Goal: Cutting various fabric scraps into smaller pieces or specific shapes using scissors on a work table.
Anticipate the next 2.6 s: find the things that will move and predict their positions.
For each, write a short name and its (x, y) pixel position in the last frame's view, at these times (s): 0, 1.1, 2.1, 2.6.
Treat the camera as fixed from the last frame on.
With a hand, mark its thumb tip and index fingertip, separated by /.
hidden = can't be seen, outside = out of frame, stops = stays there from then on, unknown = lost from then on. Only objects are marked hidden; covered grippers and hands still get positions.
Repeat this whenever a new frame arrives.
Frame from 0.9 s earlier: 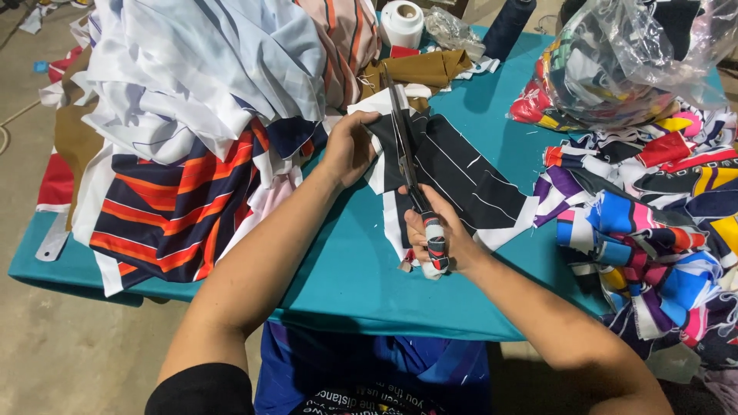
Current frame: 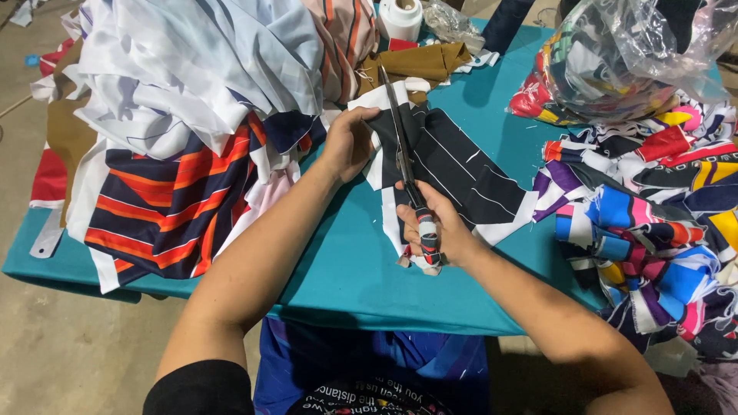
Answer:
large scissors with cloth-wrapped handles: (409, 179) (413, 173) (462, 126) (464, 143)
left hand: (392, 102)/(370, 111) (384, 120)/(385, 116) (416, 132)/(415, 127) (412, 145)/(415, 146)
right hand: (397, 208)/(393, 187) (406, 201)/(398, 179) (455, 174)/(478, 127) (458, 186)/(468, 142)

